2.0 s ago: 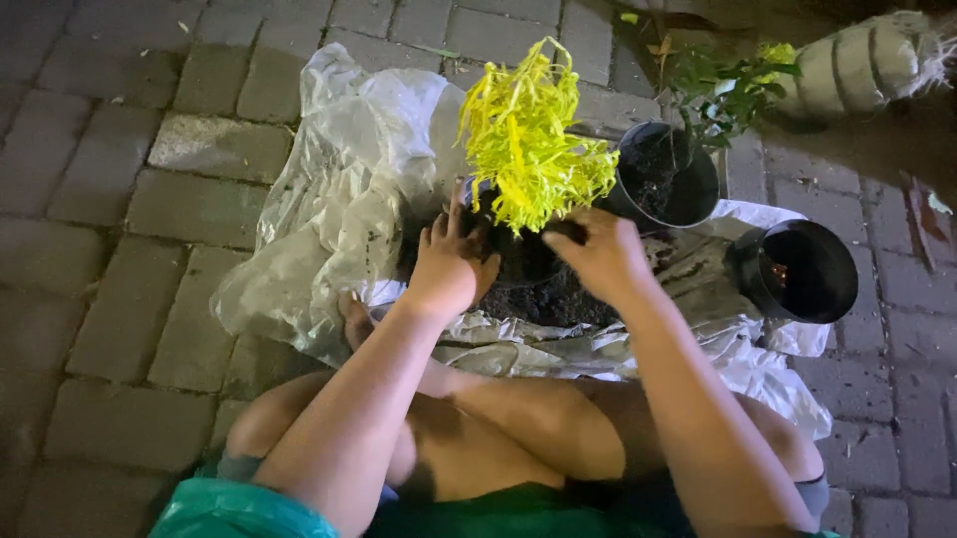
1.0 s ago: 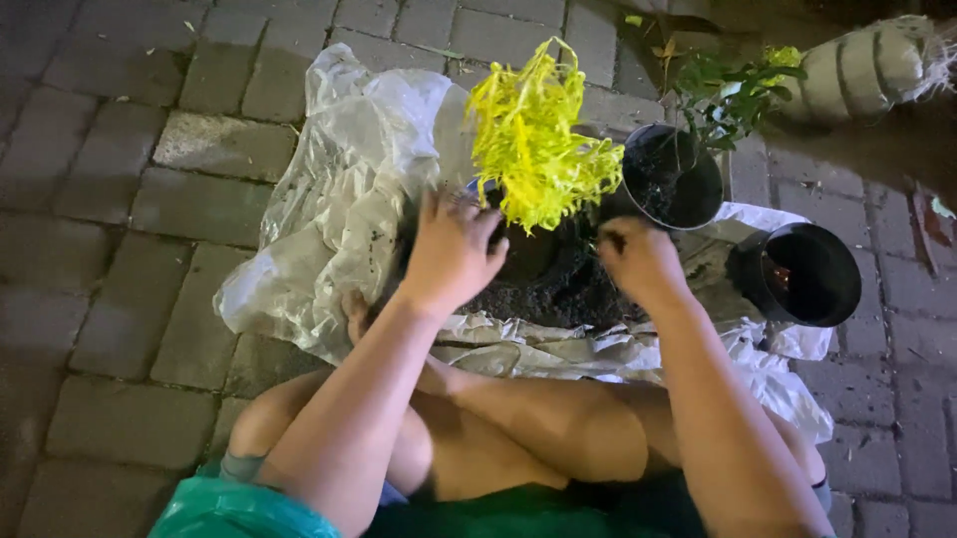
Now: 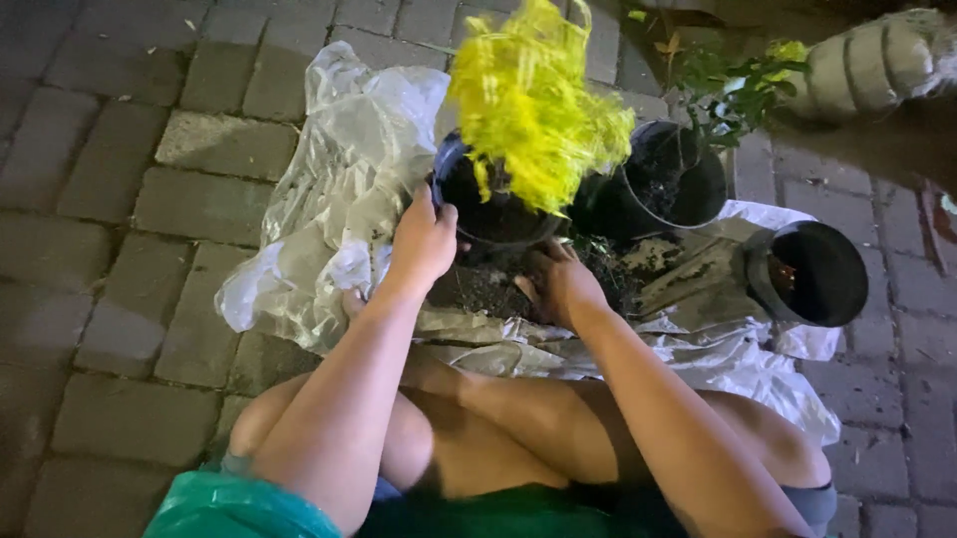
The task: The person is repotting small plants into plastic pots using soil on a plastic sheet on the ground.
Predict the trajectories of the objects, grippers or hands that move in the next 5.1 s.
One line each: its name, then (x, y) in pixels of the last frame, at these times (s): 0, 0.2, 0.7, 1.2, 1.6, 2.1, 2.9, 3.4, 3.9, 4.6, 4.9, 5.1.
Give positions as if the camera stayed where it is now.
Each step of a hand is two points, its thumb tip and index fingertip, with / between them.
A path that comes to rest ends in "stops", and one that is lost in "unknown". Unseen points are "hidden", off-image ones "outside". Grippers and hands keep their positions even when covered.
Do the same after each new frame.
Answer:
black pot with yellow-leaved plant: (511, 164) (483, 145) (522, 176) (550, 190) (562, 204) (535, 205) (537, 197) (519, 201) stops
left hand: (449, 212)/(445, 203) (443, 204)/(439, 196) (467, 234)/(448, 217) (481, 241)/(464, 224) (498, 251)/(472, 232) (474, 260)/(458, 219) (530, 262)/(498, 241) (530, 290)/(492, 250) (520, 286)/(498, 236) (509, 288)/(491, 233) stops
right hand: (513, 285)/(523, 260) (486, 303)/(487, 260) (512, 310)/(523, 305) (571, 286)/(580, 296) (621, 232)/(622, 246) (545, 245)/(564, 263) (579, 242)/(580, 240) (625, 288)/(626, 288) (628, 270)/(634, 245) (533, 304)/(565, 285) (542, 308)/(560, 299) (541, 307)/(560, 299)

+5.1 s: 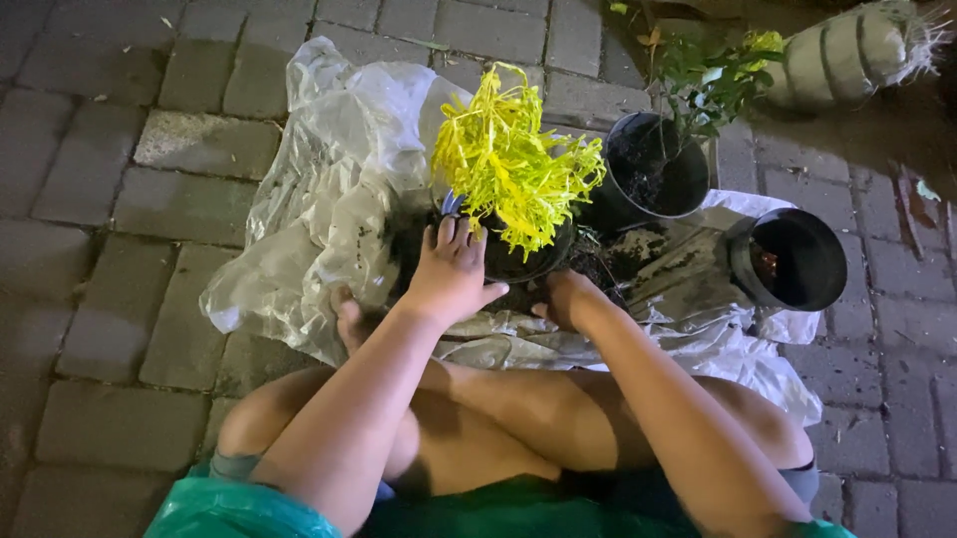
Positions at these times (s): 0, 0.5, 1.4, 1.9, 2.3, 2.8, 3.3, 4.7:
black pot with yellow-leaved plant: (510, 197) (510, 201) (537, 204) (516, 199) (504, 178) (406, 121) (436, 135) (410, 95)
small green leafy sprig: hidden hidden hidden hidden hidden hidden (551, 228) (728, 201)
left hand: (503, 289)/(478, 232) (531, 294)/(477, 235) (509, 280)/(503, 223) (481, 242)/(460, 207) (447, 222)/(439, 228) (394, 195)/(395, 178) (421, 209)/(422, 198) (398, 173)/(394, 155)
right hand: (531, 307)/(550, 299) (577, 238)/(584, 223) (537, 249)/(551, 237) (545, 250)/(565, 234) (580, 273)/(586, 266) (569, 254)/(560, 234) (612, 263)/(608, 243) (474, 210)/(498, 177)

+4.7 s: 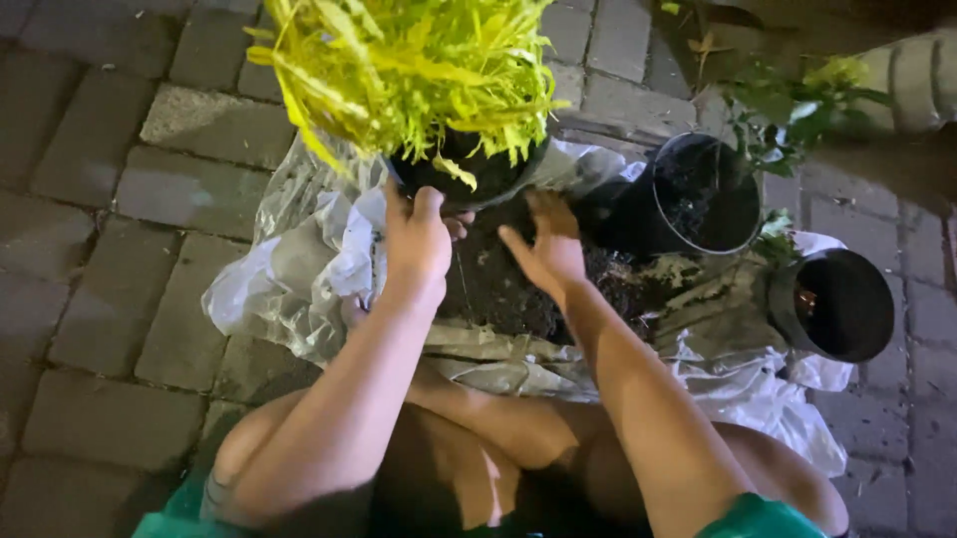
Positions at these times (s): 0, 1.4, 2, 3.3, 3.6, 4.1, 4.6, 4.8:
black pot with yellow-leaved plant: (449, 108) (569, 208) (574, 205) (531, 186) (500, 170) (570, 205) stops
left hand: (428, 193)/(424, 171) (536, 290)/(491, 273) (545, 293)/(507, 274) (483, 257)/(453, 223) (487, 257)/(454, 224) (541, 297)/(495, 259) (468, 229)/(443, 218) (438, 217)/(428, 202)
right hand: (502, 231)/(530, 196) (627, 259)/(623, 255) (573, 271)/(576, 246) (594, 278)/(601, 262) (552, 317)/(564, 278) (587, 339)/(604, 336) (594, 346)/(603, 315) (565, 335)/(595, 323)

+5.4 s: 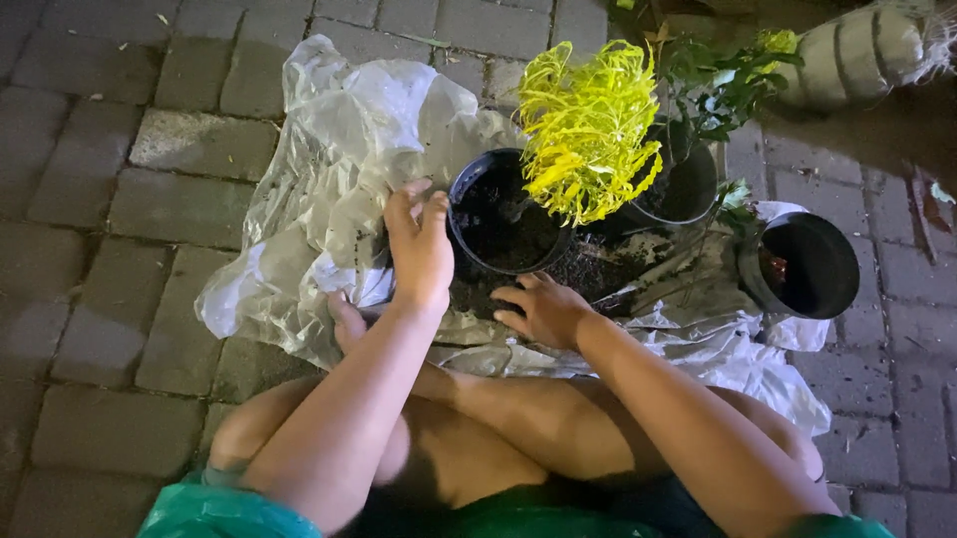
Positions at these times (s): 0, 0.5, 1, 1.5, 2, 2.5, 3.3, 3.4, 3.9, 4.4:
left hand: (440, 200)/(428, 185) (478, 207)/(454, 178) (492, 236)/(478, 179) (521, 267)/(493, 240) (513, 267)/(491, 263) (501, 258)/(489, 227) (517, 268)/(496, 260) (523, 271)/(502, 258) (541, 286)/(532, 252) (578, 349)/(577, 339)
right hand: (501, 316)/(498, 295) (539, 314)/(542, 305) (606, 208)/(599, 219) (539, 254)/(533, 235) (536, 258)/(528, 237) (532, 259)/(533, 235) (589, 264)/(595, 260) (592, 294)/(605, 291) (545, 315)/(551, 306) (556, 310)/(551, 304)

